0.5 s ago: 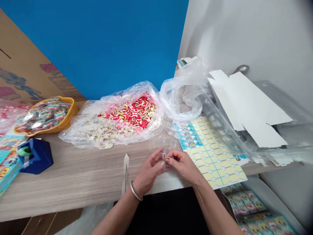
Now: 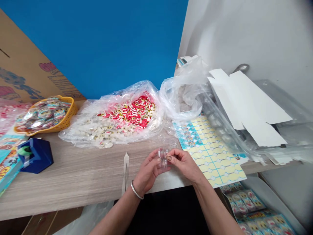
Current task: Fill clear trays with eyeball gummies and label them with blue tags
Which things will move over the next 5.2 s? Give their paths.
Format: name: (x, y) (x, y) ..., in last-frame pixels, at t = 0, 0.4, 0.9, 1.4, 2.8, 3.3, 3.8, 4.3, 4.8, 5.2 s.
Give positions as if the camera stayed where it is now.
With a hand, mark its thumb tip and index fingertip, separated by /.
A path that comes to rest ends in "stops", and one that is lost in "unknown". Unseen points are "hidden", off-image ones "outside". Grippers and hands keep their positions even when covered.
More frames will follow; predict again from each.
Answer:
clear plastic tray stack: (162, 159) (158, 150) (161, 151) (164, 146) hidden hidden hidden hidden hidden hidden
clear plastic tray stack: hidden hidden hidden hidden (240, 134) (249, 132) (167, 159) (170, 160) (171, 162) (163, 152)
left hand: (162, 158)/(162, 150) (157, 147)/(159, 146) (158, 156)/(156, 146) (159, 151)/(160, 147) unknown
right hand: (167, 157)/(168, 161) (177, 134)/(176, 137) (182, 148)/(179, 147) (185, 131)/(185, 129) (249, 139)/(243, 137) (257, 133)/(243, 137) (168, 153)/(171, 149) (172, 156)/(171, 159) (174, 157)/(173, 161) (179, 143)/(178, 146)

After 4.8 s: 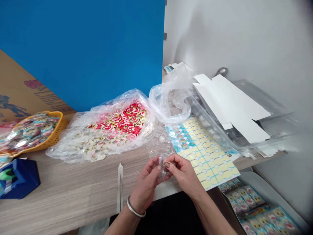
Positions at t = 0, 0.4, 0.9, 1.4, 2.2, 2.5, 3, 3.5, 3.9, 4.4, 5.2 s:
yellow sheet of blue labels: (202, 153) (202, 153) (202, 153) (202, 153) (202, 153) (202, 153) (202, 153) (202, 153) (198, 152) (199, 149) (198, 158)
clear plastic tray stack: (163, 168) (156, 158) (155, 159) (156, 160) (157, 161) (156, 156) (154, 157) (154, 157) (154, 157) hidden hidden
left hand: (161, 164)/(161, 159) (153, 158)/(151, 156) (157, 161)/(154, 154) (155, 159)/(154, 156) (155, 160)/(154, 155) (148, 153)/(148, 150) (148, 159)/(145, 148) (153, 164)/(151, 154) (166, 174)/(169, 168) (172, 171)/(174, 164) (174, 164)/(176, 153)
right hand: (164, 163)/(165, 166) (169, 148)/(169, 151) (157, 160)/(157, 163) (161, 160)/(162, 163) (161, 159)/(162, 163) (172, 136)/(170, 138) (177, 167)/(177, 160) (172, 160)/(172, 157) (192, 144)/(192, 139) (180, 156)/(181, 149) (192, 161)/(195, 153)

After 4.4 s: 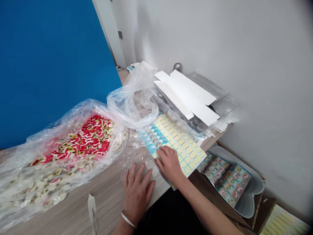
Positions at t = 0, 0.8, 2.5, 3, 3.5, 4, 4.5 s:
yellow sheet of blue labels: (172, 146) (175, 155) (176, 157) (169, 153) stops
clear plastic tray: hidden hidden hidden (141, 113) (141, 117) (129, 182) (128, 185)
left hand: (151, 180)/(152, 171) (153, 170)/(152, 157) (138, 209)/(139, 205) unknown
right hand: (157, 159)/(156, 152) (170, 159)/(170, 150) (159, 168)/(155, 162) (139, 114)/(141, 111) (143, 115)/(142, 112) (130, 185)/(133, 182) (128, 193)/(132, 195)

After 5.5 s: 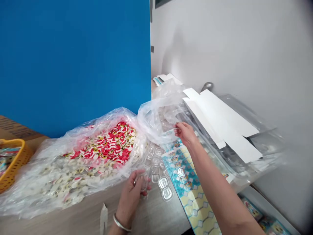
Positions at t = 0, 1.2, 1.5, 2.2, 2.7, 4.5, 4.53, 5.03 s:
clear plastic tray: (143, 183) (118, 209) (106, 170) (110, 171) (110, 171) (110, 174) stops
yellow eyeball gummy: hidden hidden hidden (127, 141) (124, 145) (102, 170) (107, 168) (105, 169)
left hand: (146, 174)/(145, 172) (115, 195)/(124, 188) (102, 163)/(106, 160) (110, 163)/(113, 161) (105, 165)/(113, 161) (105, 168)/(114, 165) (106, 167)/(113, 165) (108, 166)/(113, 166)
right hand: (176, 121)/(178, 124) (127, 216)/(120, 221) (130, 151)/(126, 152) (130, 144)/(128, 145) (123, 149)/(124, 149) (102, 174)/(98, 171) (111, 162)/(108, 160) (130, 147)/(131, 149)

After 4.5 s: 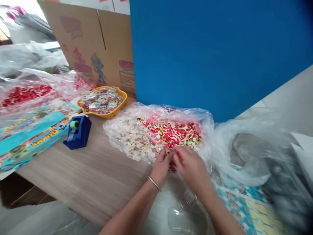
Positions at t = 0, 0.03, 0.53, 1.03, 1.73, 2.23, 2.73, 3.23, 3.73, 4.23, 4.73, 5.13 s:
yellow eyeball gummy: hidden hidden hidden hidden hidden hidden (183, 143) (169, 160) (170, 160) (171, 160) hidden hidden
left hand: (170, 152)/(175, 154) (172, 152)/(175, 154) (174, 153)/(173, 154) (166, 152)/(172, 154) (167, 150)/(172, 152) (174, 160)/(172, 152) (174, 159)/(172, 151) (167, 148)/(176, 149) (171, 152)/(175, 149) (169, 149)/(176, 149) stops
right hand: (174, 157)/(169, 151) (182, 152)/(177, 148) (189, 148)/(187, 150) (154, 162)/(151, 161) (172, 164)/(169, 167) (153, 187)/(147, 181) (185, 146)/(181, 145) (179, 162)/(176, 163) (175, 164)/(173, 162) (180, 158)/(177, 156) (172, 161)/(170, 161) (170, 164)/(168, 164)

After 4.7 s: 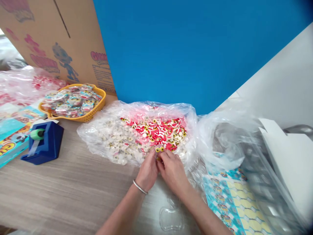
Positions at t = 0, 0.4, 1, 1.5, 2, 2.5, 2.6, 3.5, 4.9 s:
yellow sheet of blue labels: (234, 208) (234, 208) (234, 208) (234, 208) (234, 208) (234, 208) (234, 208) (234, 208) outside
clear plastic tray: (159, 153) (158, 153) (158, 154) (158, 155) (158, 155) (159, 155) (159, 155) (169, 163) outside
clear plastic tray lid: (171, 219) (171, 219) (171, 219) (171, 219) (171, 219) (171, 219) (171, 219) (174, 217) (183, 217)
yellow eyeball gummy: (159, 149) (158, 149) (157, 150) (158, 150) (159, 150) (159, 150) (159, 150) (170, 156) outside
red and white mouth gummy: hidden hidden (162, 135) (170, 135) (157, 159) (159, 161) (159, 161) (169, 171) outside
left hand: (156, 150)/(161, 147) (155, 149)/(161, 147) (152, 147)/(160, 146) (152, 147)/(161, 146) (153, 147)/(162, 147) (160, 155)/(161, 148) (160, 155)/(161, 149) (167, 160)/(171, 153) outside/(194, 234)
right hand: (160, 160)/(159, 160) (159, 163)/(156, 163) (163, 137)/(162, 137) (171, 139)/(169, 135) (160, 162)/(157, 165) (178, 147)/(174, 145) (179, 143)/(175, 141) (190, 213)/(184, 212) (236, 227)/(231, 218)

